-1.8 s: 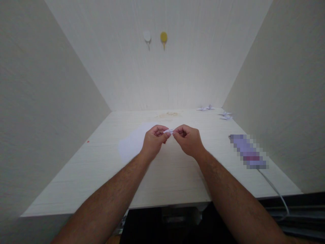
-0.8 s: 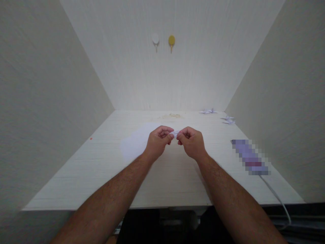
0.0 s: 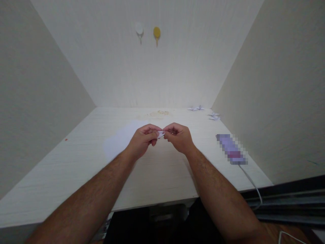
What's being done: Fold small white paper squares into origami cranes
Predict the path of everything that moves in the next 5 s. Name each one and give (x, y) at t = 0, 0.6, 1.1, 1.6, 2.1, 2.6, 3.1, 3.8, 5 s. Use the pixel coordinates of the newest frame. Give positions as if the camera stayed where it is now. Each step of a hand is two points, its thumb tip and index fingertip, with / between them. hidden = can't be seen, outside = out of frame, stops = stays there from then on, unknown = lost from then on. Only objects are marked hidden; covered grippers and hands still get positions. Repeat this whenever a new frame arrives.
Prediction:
small white origami crane: (161, 134) (160, 135) (161, 136) (161, 138) (161, 142) (163, 141) (162, 138) (159, 136) (161, 133)
left hand: (161, 134)/(160, 131) (161, 135)/(160, 132) (161, 133)/(160, 133) (161, 138)/(159, 137) (162, 141)/(160, 139) (164, 143)/(161, 140) (162, 138)/(159, 135) (161, 136)/(158, 134) (160, 134)/(157, 132)
right hand: (164, 133)/(163, 132) (162, 134)/(165, 134) (162, 135)/(165, 135) (163, 137)/(163, 138) (163, 139)/(165, 141) (164, 141)/(165, 142) (163, 137)/(165, 138) (161, 137)/(162, 138) (164, 129)/(168, 131)

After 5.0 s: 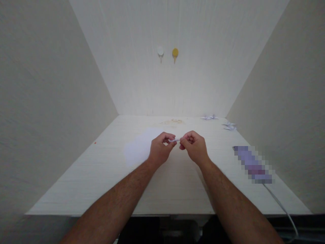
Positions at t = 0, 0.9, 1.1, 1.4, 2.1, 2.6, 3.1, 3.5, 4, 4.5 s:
left hand: (176, 142)/(173, 140) (175, 137)/(175, 141) (176, 140)/(176, 142) (175, 140)/(176, 142) (173, 142)/(174, 144) (178, 142)/(175, 143) (175, 141)/(172, 144) (175, 145)/(174, 147) (176, 143)/(175, 145) (176, 145)/(174, 148)
right hand: (179, 138)/(183, 140) (180, 142)/(181, 141) (182, 140)/(184, 139) (183, 141)/(180, 140) (180, 142)/(180, 147) (177, 145)/(180, 148) (178, 144)/(180, 148) (183, 147)/(184, 152) (180, 146)/(183, 150) (184, 148)/(187, 151)

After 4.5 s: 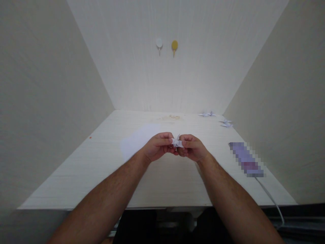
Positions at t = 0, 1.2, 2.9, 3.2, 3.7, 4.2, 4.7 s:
small white origami crane: (177, 142) (177, 136) (196, 120) (219, 113) stops
left hand: (174, 141)/(172, 144) (172, 135)/(170, 138) (175, 134)/(175, 143) (179, 137)/(176, 147) (179, 140)/(176, 146) (179, 139)/(176, 145) (158, 129)/(158, 133)
right hand: (182, 143)/(185, 147) (186, 130)/(180, 141) (201, 118)/(202, 119) (225, 111)/(224, 112) unknown

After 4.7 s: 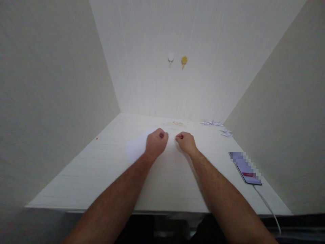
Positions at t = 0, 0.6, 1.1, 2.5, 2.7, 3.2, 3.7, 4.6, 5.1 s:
white paper square: hidden (149, 136) (150, 132) (177, 134) (179, 136) (181, 136) (182, 142) (182, 144) (182, 145)
left hand: (164, 134)/(164, 138) (149, 141)/(144, 131) (149, 138)/(144, 129) (175, 138)/(171, 140) (176, 140)/(173, 141) (178, 143)/(177, 144) (178, 138)/(180, 139) (182, 145)/(178, 146) (183, 145)/(179, 146)
right hand: (176, 139)/(175, 139) (151, 141)/(156, 134) (157, 135)/(156, 134) (186, 141)/(184, 140) (188, 138)/(188, 140) (191, 135)/(191, 138) (190, 136)/(190, 139) (186, 139)/(188, 141) (186, 139)/(189, 136)

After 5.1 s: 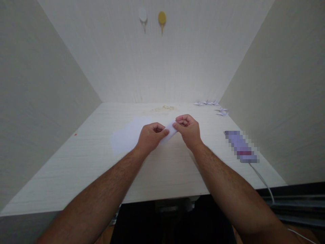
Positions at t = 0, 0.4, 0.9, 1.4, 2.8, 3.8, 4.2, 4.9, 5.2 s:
white paper square: (170, 131) (169, 130) (167, 130) (168, 135) (172, 139) (170, 131) (168, 133) (169, 136) (169, 136)
left hand: (170, 131)/(166, 132) (169, 130)/(164, 132) (167, 128)/(163, 131) (169, 130)/(166, 130) (166, 134)/(168, 136) (167, 133)/(164, 130) (165, 128)/(165, 128) (168, 129)/(166, 128) (170, 132)/(168, 128)
right hand: (173, 123)/(177, 120) (171, 125)/(174, 122) (175, 120)/(174, 127) (169, 128)/(175, 135) (175, 135)/(179, 138) (170, 130)/(169, 130) (173, 133)/(168, 130) (169, 133)/(168, 128) (170, 131)/(169, 131)

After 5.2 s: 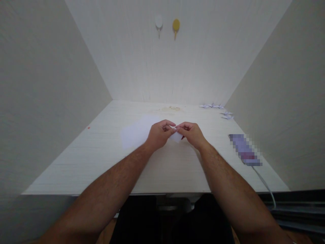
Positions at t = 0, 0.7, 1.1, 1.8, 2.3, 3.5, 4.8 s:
white paper square: (176, 135) (178, 138) (177, 137) (171, 130) (172, 128) (175, 133) (168, 135)
left hand: (177, 130)/(175, 127) (177, 135)/(178, 128) (177, 133)/(175, 127) (169, 125)/(168, 123) (171, 123)/(172, 120) (172, 130)/(173, 130) (171, 129)/(169, 130)
right hand: (177, 130)/(176, 130) (176, 131)/(178, 135) (177, 130)/(180, 136) (173, 135)/(176, 126) (174, 133)/(175, 127) (177, 129)/(177, 134) (179, 134)/(174, 133)

